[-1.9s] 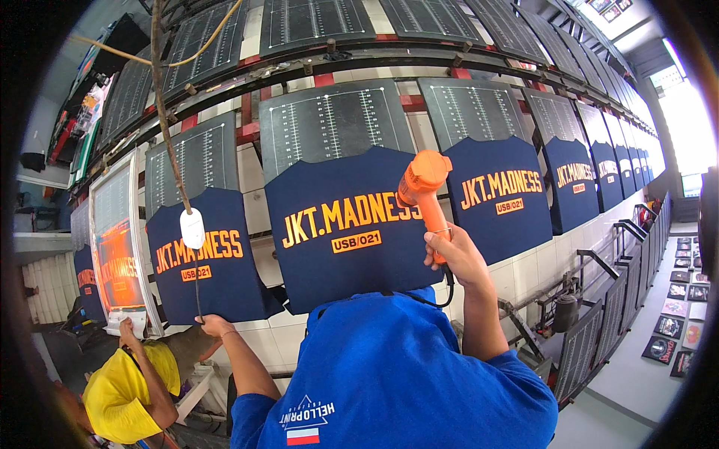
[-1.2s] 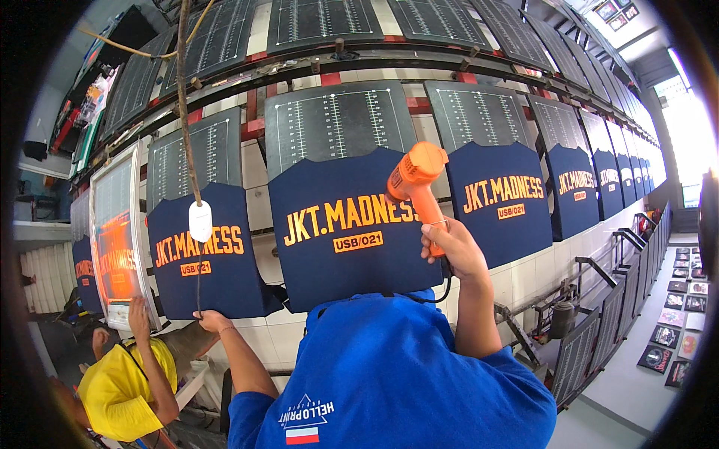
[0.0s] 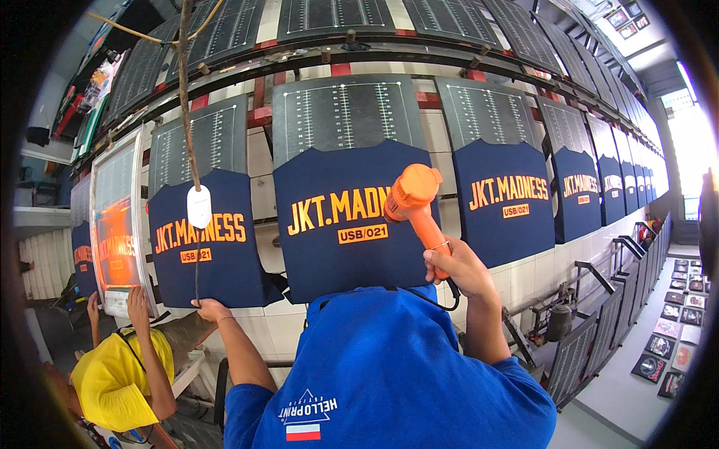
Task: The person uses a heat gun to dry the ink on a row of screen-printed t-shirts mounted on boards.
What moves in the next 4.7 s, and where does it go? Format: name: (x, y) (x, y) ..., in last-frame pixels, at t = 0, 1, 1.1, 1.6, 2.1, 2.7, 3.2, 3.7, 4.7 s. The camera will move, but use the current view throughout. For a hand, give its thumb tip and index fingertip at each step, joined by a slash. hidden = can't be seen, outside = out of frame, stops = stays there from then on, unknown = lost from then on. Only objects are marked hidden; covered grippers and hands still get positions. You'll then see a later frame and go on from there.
orange heat gun: (415, 201) (406, 198) (402, 196) (387, 174) (385, 203) (372, 176) (362, 203) (365, 185) (349, 182)
power cord with white socket: (199, 208) (204, 205) (207, 207) (210, 204) (222, 197) (238, 195) (233, 194) (237, 191) (244, 186)
right hand: (426, 251)/(426, 253) (420, 249)/(421, 249) (415, 246)/(416, 247) (396, 221)/(398, 225) (394, 252)/(397, 254) (375, 222)/(377, 226) (370, 254)/(372, 255) (368, 232)/(371, 237) (355, 227)/(360, 234)

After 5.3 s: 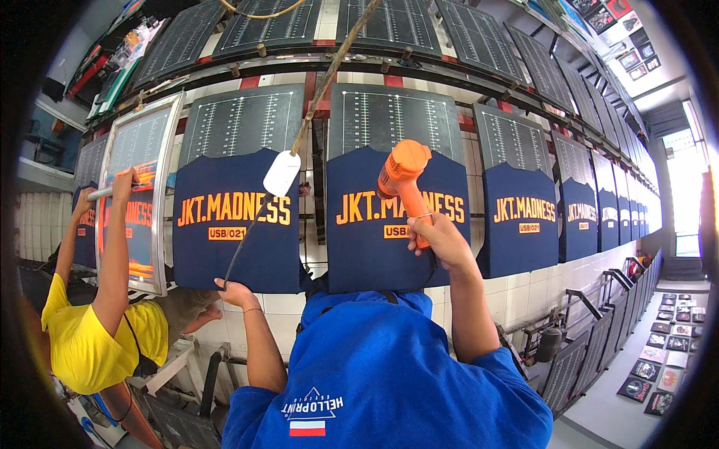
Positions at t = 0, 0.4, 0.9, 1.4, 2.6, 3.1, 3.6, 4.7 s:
orange heat gun: (406, 180) (405, 192) (394, 203) (389, 181) (365, 190) (375, 201) (351, 205) (355, 213)
power cord with white socket: (282, 173) (283, 172) (287, 170) (295, 170) (298, 170) (298, 167) (303, 168) (284, 166)
right hand: (409, 220)/(409, 227) (410, 236)/(412, 242) (403, 251)/(406, 254) (396, 225)/(398, 230) (379, 233)/(384, 237) (388, 247)/(392, 250) (368, 253)/(369, 249) (379, 252)/(382, 256)

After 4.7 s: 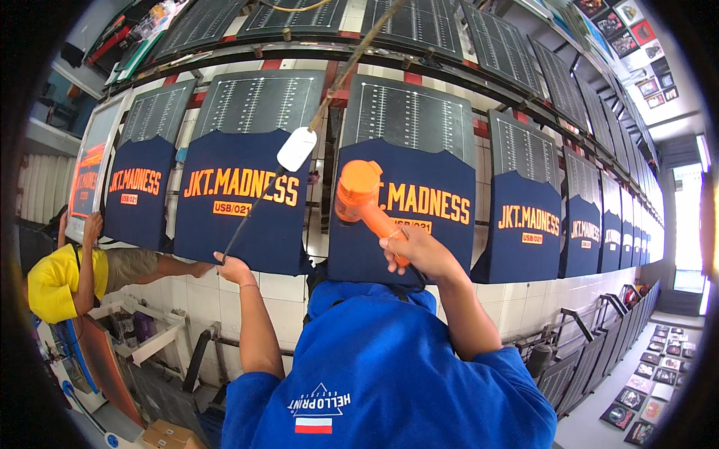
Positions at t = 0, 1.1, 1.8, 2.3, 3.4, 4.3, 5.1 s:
orange heat gun: (363, 200) (425, 218) (450, 218) (462, 224) (284, 166) (289, 187) (272, 178)
power cord with white socket: (297, 149) (277, 144) (272, 146) (254, 164) (128, 191) (140, 175) (143, 174)
left hand: (214, 251)/(226, 253) (211, 250)/(221, 257) (211, 252)/(222, 258) (196, 252)/(197, 261) (126, 241)/(135, 246) stops
right hand: (383, 240)/(385, 246) (435, 260)/(436, 263) (454, 260)/(453, 263) (462, 264)/(459, 267) (273, 201)/(276, 213) (274, 228)/(278, 237) (257, 219)/(264, 224)

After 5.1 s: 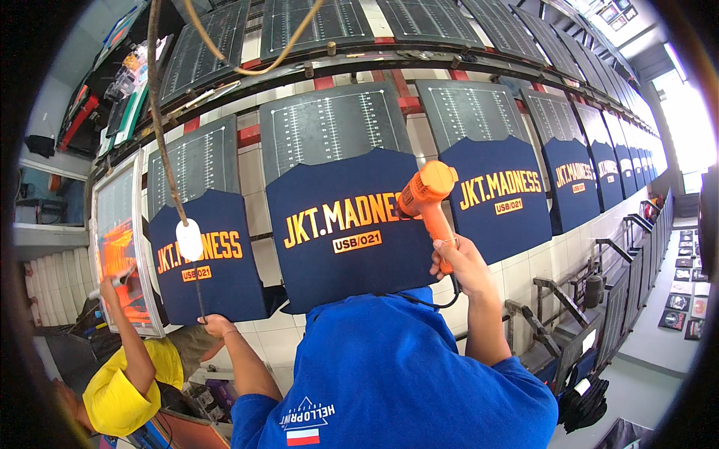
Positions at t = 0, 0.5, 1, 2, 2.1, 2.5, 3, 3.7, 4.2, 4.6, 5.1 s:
orange heat gun: (430, 199) (417, 181) (405, 188) (391, 190) (391, 184) (375, 179) (376, 188) (367, 212) (352, 196) (337, 189) (342, 193)
power cord with white socket: (189, 240) (197, 243) (185, 235) (206, 242) (205, 240) (197, 234) (195, 230) (195, 245) (209, 231) (214, 226) (222, 223)
right hand: (435, 241)/(433, 244) (423, 221)/(423, 226) (416, 231)/(417, 234) (405, 235)/(406, 237) (405, 228)/(406, 231) (388, 223)/(391, 227) (387, 234)/(392, 240) (373, 257)/(376, 261) (359, 240)/(362, 246) (343, 233)/(348, 239) (349, 242)/(353, 244)

